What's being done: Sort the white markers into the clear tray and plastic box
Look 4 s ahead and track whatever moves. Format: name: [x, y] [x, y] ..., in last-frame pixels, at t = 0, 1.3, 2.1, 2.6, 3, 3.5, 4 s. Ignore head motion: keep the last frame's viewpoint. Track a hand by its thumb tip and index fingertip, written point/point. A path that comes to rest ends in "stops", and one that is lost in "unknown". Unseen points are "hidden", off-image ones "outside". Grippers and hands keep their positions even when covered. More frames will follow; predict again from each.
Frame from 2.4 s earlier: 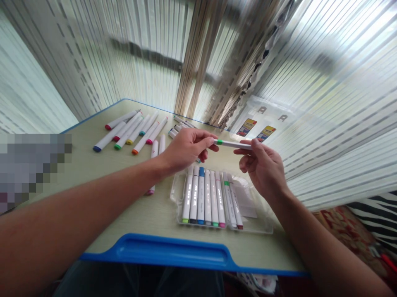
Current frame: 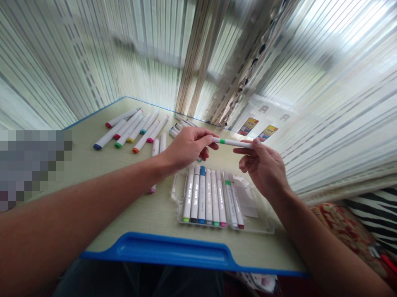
white marker with green band: [231, 143] [233, 149] [230, 150] [229, 159] [228, 151] [226, 143] [230, 142]
left hand: [215, 139]/[220, 141] [219, 143]/[226, 145] [221, 150]/[222, 149] [229, 163]/[223, 162] [219, 148]/[221, 148] [211, 133]/[216, 139] [210, 133]/[217, 136]
right hand: [253, 138]/[242, 145] [240, 146]/[241, 153] [238, 149]/[238, 154] [224, 164]/[230, 161] [232, 155]/[233, 153] [248, 143]/[238, 142] [252, 139]/[244, 142]

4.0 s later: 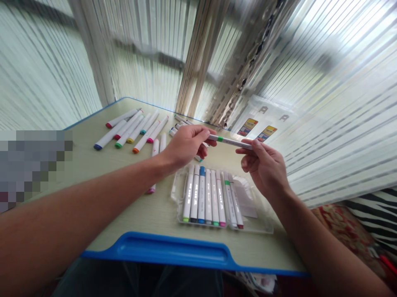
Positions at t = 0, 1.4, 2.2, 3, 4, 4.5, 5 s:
white marker with green band: [230, 142] [226, 159] [227, 145] [227, 148] [228, 154] [232, 145] [232, 144]
left hand: [209, 133]/[217, 137] [229, 163]/[228, 160] [212, 139]/[217, 141] [216, 146]/[218, 146] [226, 154]/[225, 158] [220, 143]/[221, 147] [217, 143]/[221, 143]
right hand: [251, 139]/[243, 143] [225, 164]/[229, 160] [247, 145]/[240, 145] [241, 147]/[237, 149] [238, 149]/[230, 150] [251, 139]/[245, 144] [249, 141]/[244, 145]

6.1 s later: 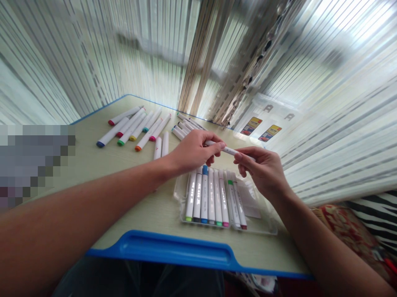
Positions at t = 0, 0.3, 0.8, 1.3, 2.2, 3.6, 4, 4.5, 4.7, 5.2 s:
white marker with green band: [230, 151] [223, 145] [220, 143] [222, 144] [239, 156] [231, 149] [228, 140] [227, 141] [227, 140] [243, 153]
left hand: [225, 147]/[226, 150] [217, 133]/[217, 140] [212, 124]/[214, 133] [215, 131]/[215, 131] [244, 159]/[243, 156] [236, 142]/[236, 133] [223, 129]/[220, 122] [224, 129]/[218, 123] [224, 128]/[216, 124] [223, 158]/[221, 156]
right hand: [234, 156]/[234, 154] [239, 151]/[233, 147] [232, 155]/[228, 152] [230, 159]/[228, 157] [228, 163]/[228, 160] [226, 165]/[227, 160] [231, 159]/[229, 155] [230, 159]/[227, 158] [234, 155]/[231, 155] [245, 158]/[248, 149]

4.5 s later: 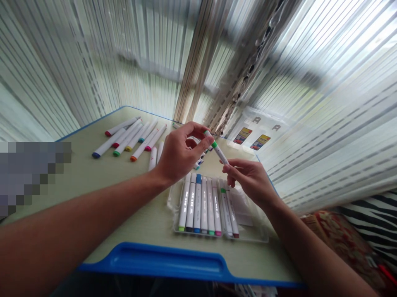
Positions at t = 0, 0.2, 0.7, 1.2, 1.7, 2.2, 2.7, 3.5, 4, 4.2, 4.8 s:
white marker with green band: [218, 151] [219, 150] [234, 163] [225, 177] [224, 179] [233, 168] [229, 151] [237, 180] [244, 185] [242, 199] [240, 201]
left hand: [215, 140]/[209, 134] [215, 140]/[208, 135] [215, 167]/[214, 165] [215, 171]/[218, 171] [215, 173]/[218, 173] [217, 172]/[218, 172] [214, 149]/[218, 149] [223, 157]/[227, 151] [229, 179]/[233, 181] [234, 196]/[239, 195] [234, 247]/[233, 237]
right hand: [222, 167]/[220, 167] [225, 164]/[223, 164] [235, 167]/[238, 159] [222, 187]/[220, 171] [221, 190]/[218, 174] [234, 173]/[232, 164] [249, 152]/[247, 156] [233, 165]/[229, 151] [235, 169]/[236, 160] [233, 177]/[233, 169] [231, 190]/[232, 182]

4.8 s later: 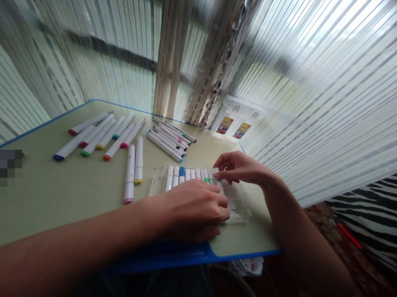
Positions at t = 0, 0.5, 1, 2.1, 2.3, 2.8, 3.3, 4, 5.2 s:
white marker with green band: [222, 189] [217, 190] [216, 185] [218, 198] stops
white marker with black band: [173, 141] [173, 141] [173, 141] [173, 141] [173, 141] [173, 141] [173, 141] [173, 141] [175, 149]
left hand: [218, 231]/[217, 222] [220, 226]/[220, 220] [221, 222]/[215, 223] [226, 223]/[221, 214] [209, 167]/[208, 170] [186, 145]/[187, 148] [160, 129]/[170, 130] [162, 118]/[167, 119] [172, 149]/[170, 153]
right hand: [213, 179]/[216, 172] [215, 182]/[215, 175] [214, 183]/[215, 177] [214, 172]/[217, 167] [219, 149]/[224, 154] [217, 148]/[221, 154] [216, 150]/[219, 155] [189, 141]/[191, 148] [183, 156]/[181, 159]

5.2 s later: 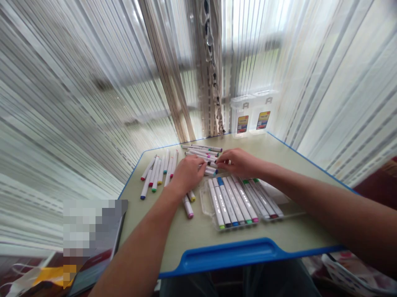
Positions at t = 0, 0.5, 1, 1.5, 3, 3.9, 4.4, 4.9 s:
white marker with black band: [208, 164] [208, 163] [212, 151] [214, 155] [221, 155] [218, 159] [217, 150] [221, 151]
left hand: [205, 164]/[205, 168] [203, 162]/[205, 158] [206, 158]/[210, 157] [212, 166]/[214, 167] [227, 173]/[220, 166] [214, 158]/[209, 151] [209, 153]/[212, 149] [213, 158]/[218, 150]
right hand: [216, 167]/[216, 169] [219, 165]/[221, 168] [221, 146]/[222, 146] [222, 147]/[223, 142] [220, 154]/[215, 158] [218, 160]/[223, 171] [224, 149]/[226, 151] [227, 145]/[232, 147]

